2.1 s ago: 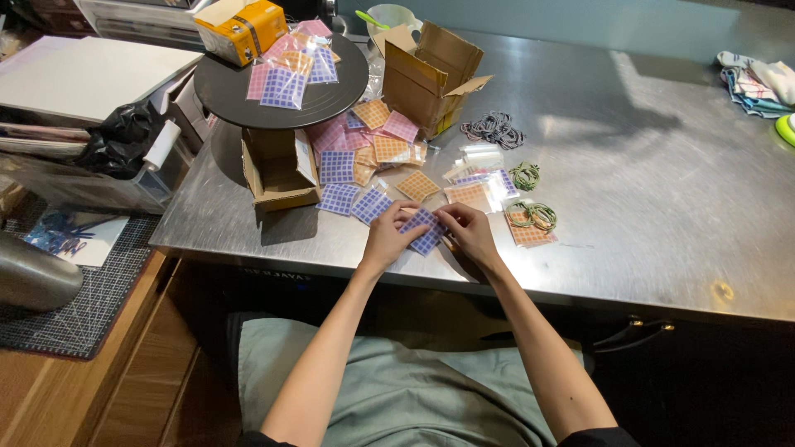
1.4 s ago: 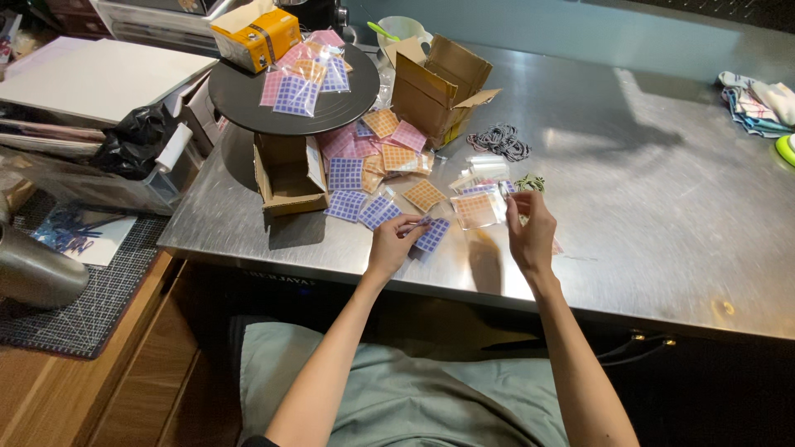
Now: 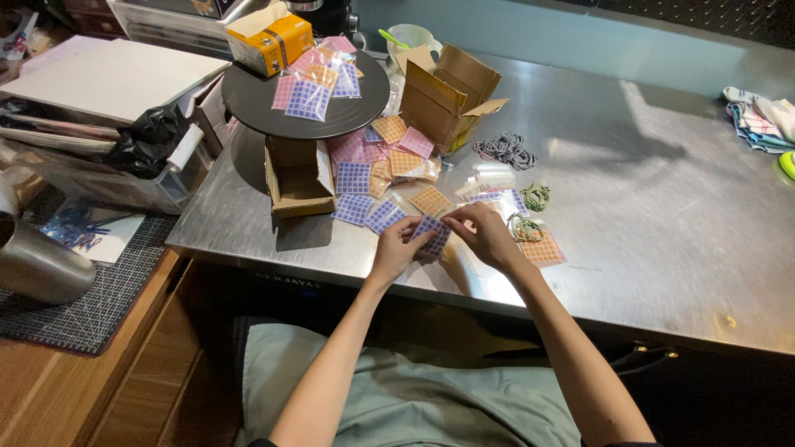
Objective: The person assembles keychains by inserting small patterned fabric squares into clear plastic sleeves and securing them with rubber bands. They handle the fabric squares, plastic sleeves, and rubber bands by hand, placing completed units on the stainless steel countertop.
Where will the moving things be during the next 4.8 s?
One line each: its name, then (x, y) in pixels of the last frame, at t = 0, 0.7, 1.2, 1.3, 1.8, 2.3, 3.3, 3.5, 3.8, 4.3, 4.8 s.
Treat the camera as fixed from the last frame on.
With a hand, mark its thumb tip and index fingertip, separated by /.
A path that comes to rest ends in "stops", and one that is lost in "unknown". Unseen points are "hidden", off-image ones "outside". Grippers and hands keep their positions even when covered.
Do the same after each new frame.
blue checked packet: (434, 236) (432, 241) (390, 202) stops
orange checked packet: (483, 215) (483, 215) (483, 215) (483, 215) (483, 215) (500, 213) (441, 250) (437, 245) (434, 245) (441, 240) (441, 247)
left hand: (439, 235)/(433, 220) (438, 234)/(436, 223) (442, 236)/(444, 235) (433, 233)/(437, 229) (431, 234)/(437, 232) (431, 233)/(436, 232) (443, 244)/(436, 232) (440, 239)/(433, 226) (442, 238)/(435, 225) (440, 236)/(437, 221) (442, 243)/(438, 229)
right hand: (446, 223)/(443, 219) (445, 231)/(455, 202) (440, 193)/(452, 182) (466, 201)/(471, 198) (487, 226)/(496, 227) (504, 221)/(507, 224) (453, 230)/(470, 214) (451, 233)/(458, 230) (442, 233)/(444, 233) (448, 233)/(453, 238) (452, 235)/(449, 231)

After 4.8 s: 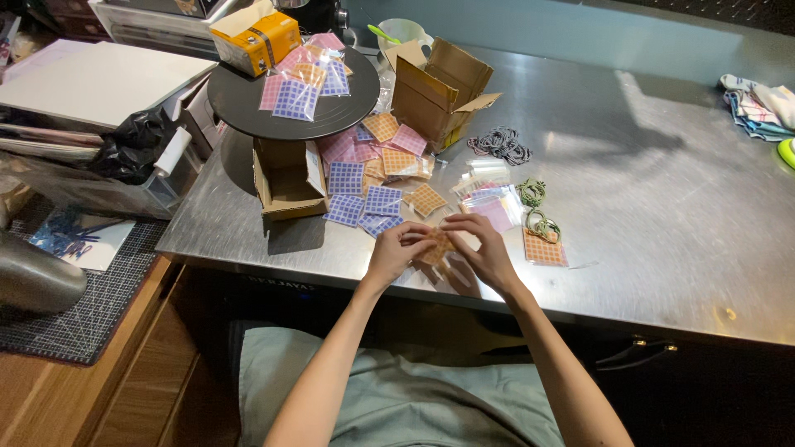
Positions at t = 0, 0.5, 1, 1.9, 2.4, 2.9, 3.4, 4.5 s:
orange checked packet: (434, 247) (432, 239) (437, 244) (434, 250) (427, 245) (435, 173) (381, 190) (381, 190)
pink checked packet: (492, 215) (492, 215) (492, 215) (492, 215) (492, 215) (491, 212) (491, 209) (425, 242)
green braided elastic band: (547, 230) (548, 222) (454, 223) hidden hidden hidden hidden hidden
left hand: (437, 242)/(433, 228) (435, 237)/(428, 223) (438, 243)/(432, 225) (438, 248)/(431, 221) (436, 242)/(428, 224) (434, 232)/(432, 228) (427, 233)/(433, 230) (430, 241)/(416, 210)
right hand: (446, 234)/(443, 229) (558, 227)/(559, 223) (460, 227)/(465, 216) (441, 237)/(443, 228) (433, 235)/(434, 226) (460, 178)/(465, 173) (477, 227)/(490, 219) (432, 240)/(435, 222)

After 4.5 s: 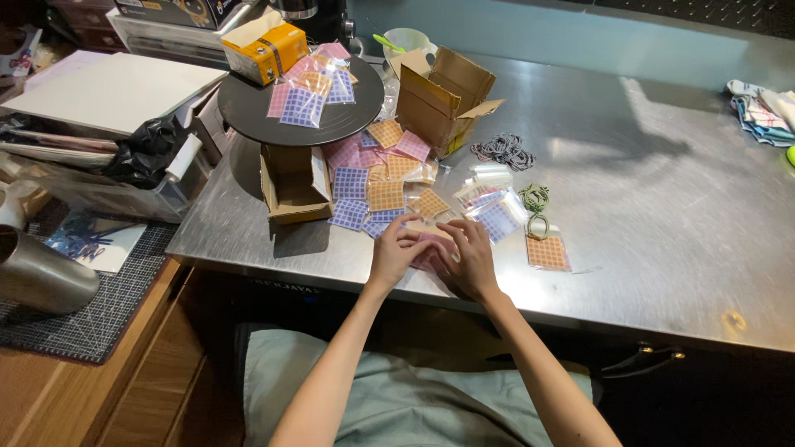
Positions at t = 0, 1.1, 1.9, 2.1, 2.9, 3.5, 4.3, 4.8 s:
pink checked packet: (429, 246) (438, 265) (437, 247) (436, 240) (436, 242) (434, 252) (428, 250) (429, 237)
green braided elastic band: (538, 226) (538, 226) (538, 226) (537, 227) (455, 219) hidden hidden hidden
left hand: (433, 244)/(419, 214) (443, 249)/(439, 238) (440, 247)/(440, 233) (433, 239)/(433, 230) (434, 237)/(431, 224) (439, 245)/(437, 227) (432, 237)/(433, 219) (423, 232)/(424, 216)
right hand: (435, 244)/(439, 225) (440, 240)/(440, 241) (457, 229)/(446, 230) (530, 221)/(534, 215) (469, 215)/(469, 211) (442, 231)/(445, 224) (432, 236)/(430, 235) (441, 225)/(446, 225)

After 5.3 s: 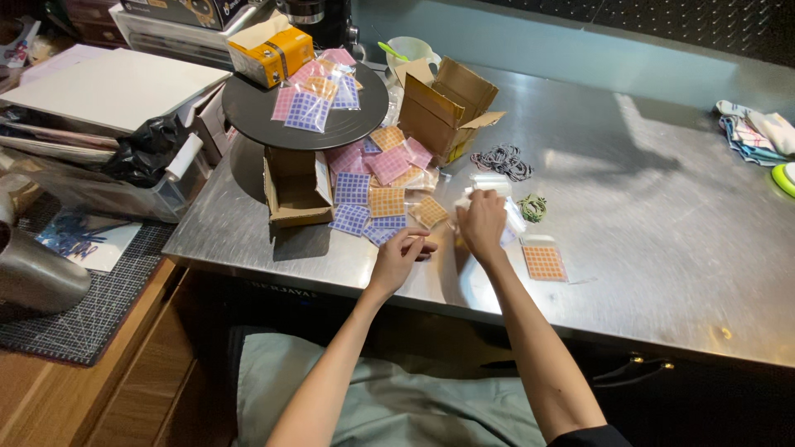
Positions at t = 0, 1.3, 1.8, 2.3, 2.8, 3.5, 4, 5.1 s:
green braided elastic band: hidden hidden hidden hidden hidden hidden (532, 208) (463, 236)
left hand: (426, 240)/(433, 234) (436, 248)/(433, 236) (433, 251)/(434, 239) (441, 263)/(435, 237) (444, 257)/(438, 232) (443, 252)/(439, 230) (437, 245)/(435, 236) (437, 242)/(428, 231)
right hand: (457, 209)/(470, 200) (441, 262)/(441, 251) (443, 251)/(447, 237) (449, 251)/(450, 247) (449, 246)/(449, 246) (450, 244)/(451, 237) (524, 218)/(534, 206) (473, 228)/(472, 230)

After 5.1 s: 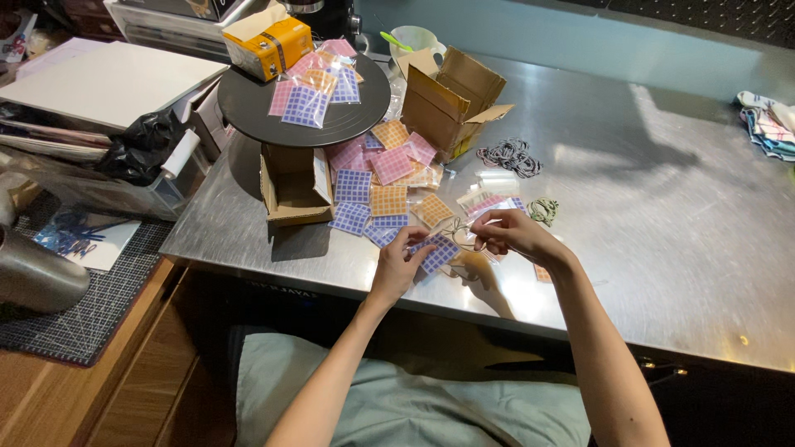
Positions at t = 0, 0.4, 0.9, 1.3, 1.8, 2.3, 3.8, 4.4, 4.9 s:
blue checked packet: (436, 253) (437, 257) (435, 255) (431, 253) (426, 260) (428, 260) (351, 187) stops
orange checked packet: hidden hidden hidden hidden hidden hidden (505, 231) (429, 230) (424, 247)
pink checked packet: hidden hidden hidden hidden hidden hidden hidden (467, 229) (443, 213)
green braided elastic band: (465, 237) (477, 250) (453, 238) (455, 241) hidden hidden hidden hidden hidden
right hand: (475, 229)/(473, 231) (473, 242)/(476, 238) (443, 234)/(444, 229) (449, 232)/(450, 222) (436, 236)/(437, 226) (442, 242)/(444, 236) (482, 246)/(490, 246) (421, 267)/(417, 252) (455, 227)/(452, 209)

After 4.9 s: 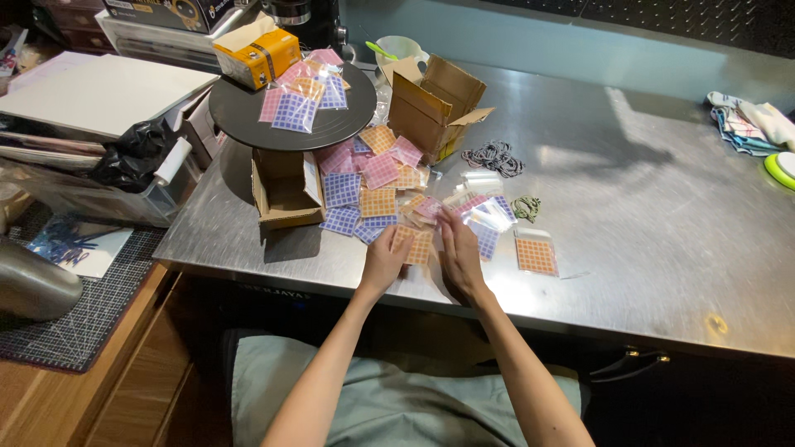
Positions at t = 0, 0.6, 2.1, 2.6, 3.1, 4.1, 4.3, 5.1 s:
orange checked packet: (414, 245) (418, 252) (428, 259) (428, 262) (420, 256) (423, 254) (420, 253) (374, 173)
pink checked packet: (431, 211) (478, 212) stops
blue checked packet: (483, 237) (517, 231) stops
left hand: (413, 239)/(412, 229) (420, 236)/(416, 229) (431, 247)/(432, 238) (434, 249)/(430, 234) (427, 247)/(418, 230) (432, 254)/(424, 224) (427, 249)/(420, 219) (414, 237)/(417, 225)
right hand: (443, 224)/(440, 207) (462, 231)/(475, 232) (464, 235)/(456, 227) (434, 242)/(428, 239) (435, 235)/(437, 232) (429, 242)/(430, 236) (423, 237)/(424, 256) (412, 177)/(414, 172)

